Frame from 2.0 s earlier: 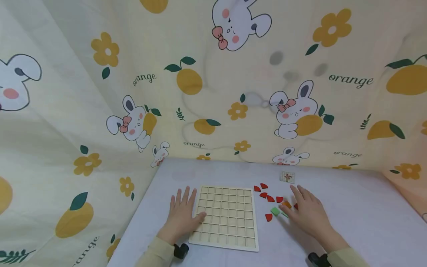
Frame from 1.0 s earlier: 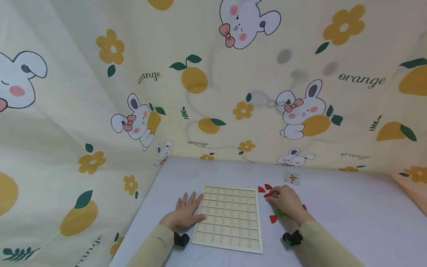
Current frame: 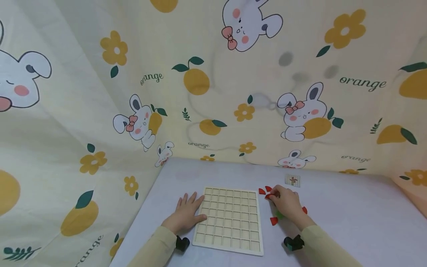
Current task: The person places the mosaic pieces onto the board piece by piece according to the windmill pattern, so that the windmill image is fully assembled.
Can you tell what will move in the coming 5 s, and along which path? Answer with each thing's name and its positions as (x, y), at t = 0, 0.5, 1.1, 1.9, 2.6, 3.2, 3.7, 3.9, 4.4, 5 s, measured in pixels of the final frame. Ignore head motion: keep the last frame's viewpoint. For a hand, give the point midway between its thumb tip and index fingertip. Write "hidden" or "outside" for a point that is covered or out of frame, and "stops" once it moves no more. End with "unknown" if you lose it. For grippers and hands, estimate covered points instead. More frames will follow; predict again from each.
red quarter-circle mosaic piece: (268, 197) (246, 198) (233, 199) stops
right hand: (273, 196) (252, 196) (238, 197) (235, 200) (234, 199) (234, 199) (235, 200) (234, 200) (236, 197) (276, 196)

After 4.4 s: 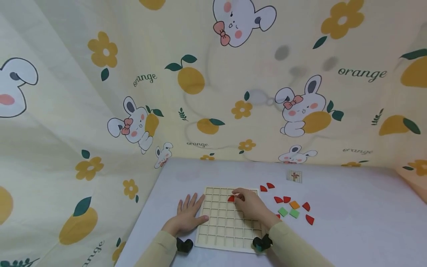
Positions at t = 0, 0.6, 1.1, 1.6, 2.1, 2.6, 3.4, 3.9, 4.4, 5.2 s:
red quarter-circle mosaic piece: (287, 200) (287, 200) (287, 200) (286, 199) (286, 199) (286, 198) (283, 198) (259, 202) (239, 203) (231, 205)
right hand: (237, 196) (277, 193) (284, 198) (288, 199) (289, 199) (289, 201) (286, 197) (265, 201) (245, 201) (237, 203)

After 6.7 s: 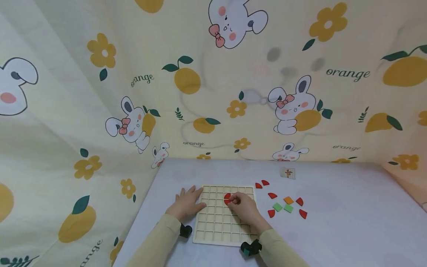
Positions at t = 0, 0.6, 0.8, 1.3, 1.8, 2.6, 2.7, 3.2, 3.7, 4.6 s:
right hand: (232, 203) (233, 203) (232, 203) (232, 202) (241, 198) (301, 198) stops

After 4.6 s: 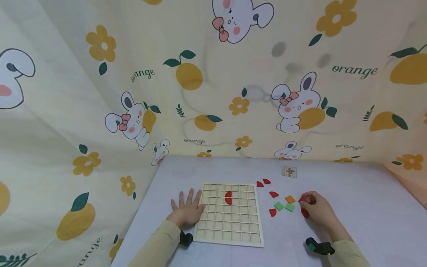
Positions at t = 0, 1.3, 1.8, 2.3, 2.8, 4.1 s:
red quarter-circle mosaic piece: (303, 199) (261, 190) (236, 197) (235, 200) stops
right hand: (305, 200) (263, 192) (238, 199) (236, 200) (239, 202) (268, 191)

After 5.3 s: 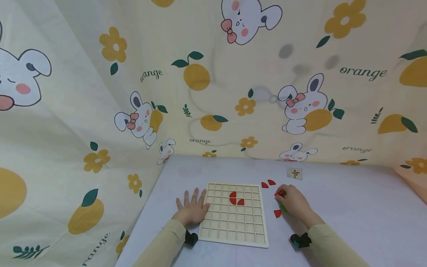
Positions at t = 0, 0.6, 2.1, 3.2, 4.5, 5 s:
red quarter-circle mosaic piece: (278, 194) (276, 194) (250, 201) stops
right hand: (279, 198) (278, 196) (251, 202) stops

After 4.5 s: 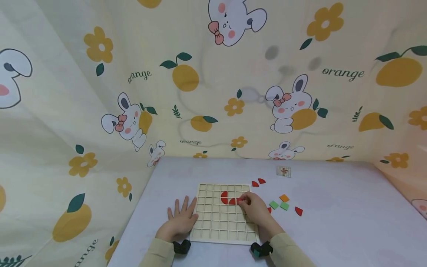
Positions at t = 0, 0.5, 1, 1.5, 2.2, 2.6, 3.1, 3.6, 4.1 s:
right hand: (242, 201) (243, 201) (243, 201) (243, 202) (243, 202) (245, 202) (250, 201) (245, 204) (253, 201)

